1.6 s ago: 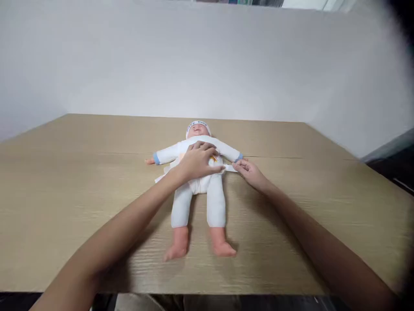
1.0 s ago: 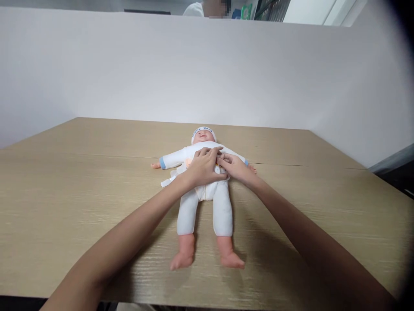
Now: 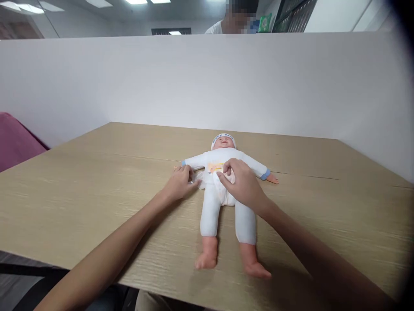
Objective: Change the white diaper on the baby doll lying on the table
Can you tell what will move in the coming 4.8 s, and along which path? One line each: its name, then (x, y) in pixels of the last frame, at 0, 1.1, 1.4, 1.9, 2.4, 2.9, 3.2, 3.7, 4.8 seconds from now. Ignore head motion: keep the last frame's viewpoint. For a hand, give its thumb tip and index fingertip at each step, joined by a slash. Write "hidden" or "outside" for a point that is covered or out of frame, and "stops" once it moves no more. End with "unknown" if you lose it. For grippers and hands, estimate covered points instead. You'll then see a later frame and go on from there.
left hand: (200, 180)/(192, 176) (214, 163)/(211, 163) (214, 165)/(208, 168) (228, 216)/(219, 220) (219, 201)/(210, 210) (221, 201)/(212, 198) (219, 202)/(209, 203) (217, 200)/(215, 200) (217, 194)/(205, 183)
right hand: (221, 172)/(227, 173) (219, 164)/(228, 174) (224, 167)/(228, 168) (244, 191)/(242, 172) (234, 222)/(223, 206) (233, 209)/(233, 204) (232, 211)/(232, 206) (230, 215)/(229, 204) (237, 202)/(245, 196)

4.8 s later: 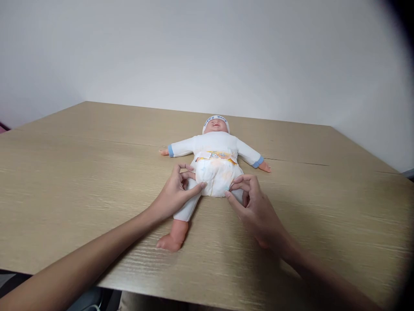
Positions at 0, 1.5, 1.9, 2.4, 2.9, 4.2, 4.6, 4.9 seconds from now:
baby doll in white outfit: (216, 167) (215, 168) (216, 168) (216, 168) (216, 167) (215, 172) (259, 251) outside
white diaper with orange print: (216, 175) (215, 175) (216, 175) (216, 175) (217, 177) (217, 177) (277, 278) hidden
left hand: (205, 184)/(193, 171) (204, 180)/(199, 187) (203, 180)/(201, 186) (202, 182)/(201, 181) (190, 169)/(188, 169) (191, 156)/(182, 150) (192, 266)/(172, 240) outside
right hand: (227, 191)/(235, 185) (228, 193)/(228, 190) (228, 188)/(229, 190) (232, 190)/(230, 189) (255, 170)/(253, 174) (241, 158)/(245, 156) (270, 205)/(266, 193) outside

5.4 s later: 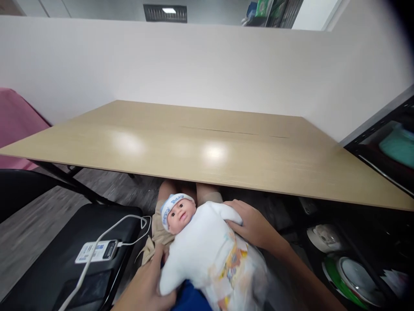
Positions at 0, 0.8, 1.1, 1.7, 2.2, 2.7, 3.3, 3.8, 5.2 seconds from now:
baby doll in white outfit: (223, 263) (222, 250) (219, 246) (219, 246) (219, 246) (219, 246) (219, 246) (217, 241) (219, 239)
white diaper with orange print: (239, 278) (237, 258) (234, 257) stops
left hand: (175, 287)/(174, 264) (155, 266)/(153, 275) unknown
right hand: (227, 220)/(222, 209) (211, 283)/(198, 264) outside outside outside outside outside (248, 260)/(242, 264) (237, 224)/(236, 218)

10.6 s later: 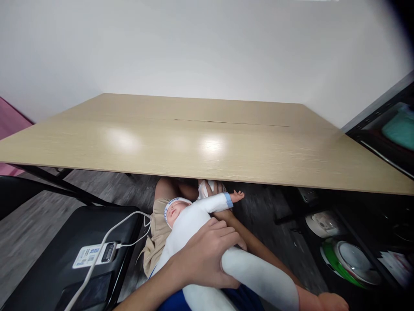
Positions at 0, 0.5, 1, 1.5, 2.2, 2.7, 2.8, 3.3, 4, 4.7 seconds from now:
baby doll in white outfit: (204, 246) (203, 246) (201, 246) (201, 248) (196, 257) (190, 278) (200, 286) (245, 227) (236, 209) (226, 189)
left hand: (241, 289)/(244, 253) (240, 288)/(243, 253) (240, 293)/(243, 252) (239, 292)/(244, 254) (238, 280)/(239, 270) unknown

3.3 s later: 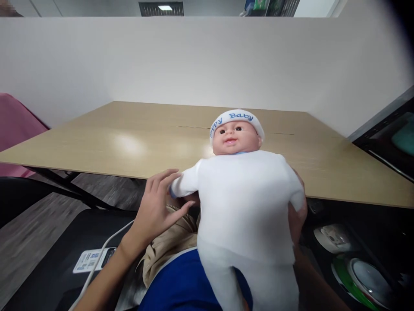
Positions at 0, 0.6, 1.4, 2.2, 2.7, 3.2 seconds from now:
baby doll in white outfit: (247, 238) (238, 218) (228, 196) (220, 165) (218, 145) (219, 136)
left hand: (187, 201)/(181, 176) (193, 187)/(196, 173) (194, 173)/(195, 162) (189, 152)/(183, 148) (193, 136)/(186, 130) (195, 129)/(189, 118)
right hand: (277, 190)/(281, 170) (261, 184)/(269, 169) (256, 178)/(262, 172) (243, 156)/(248, 154) (237, 139)/(242, 139) (239, 132)/(243, 129)

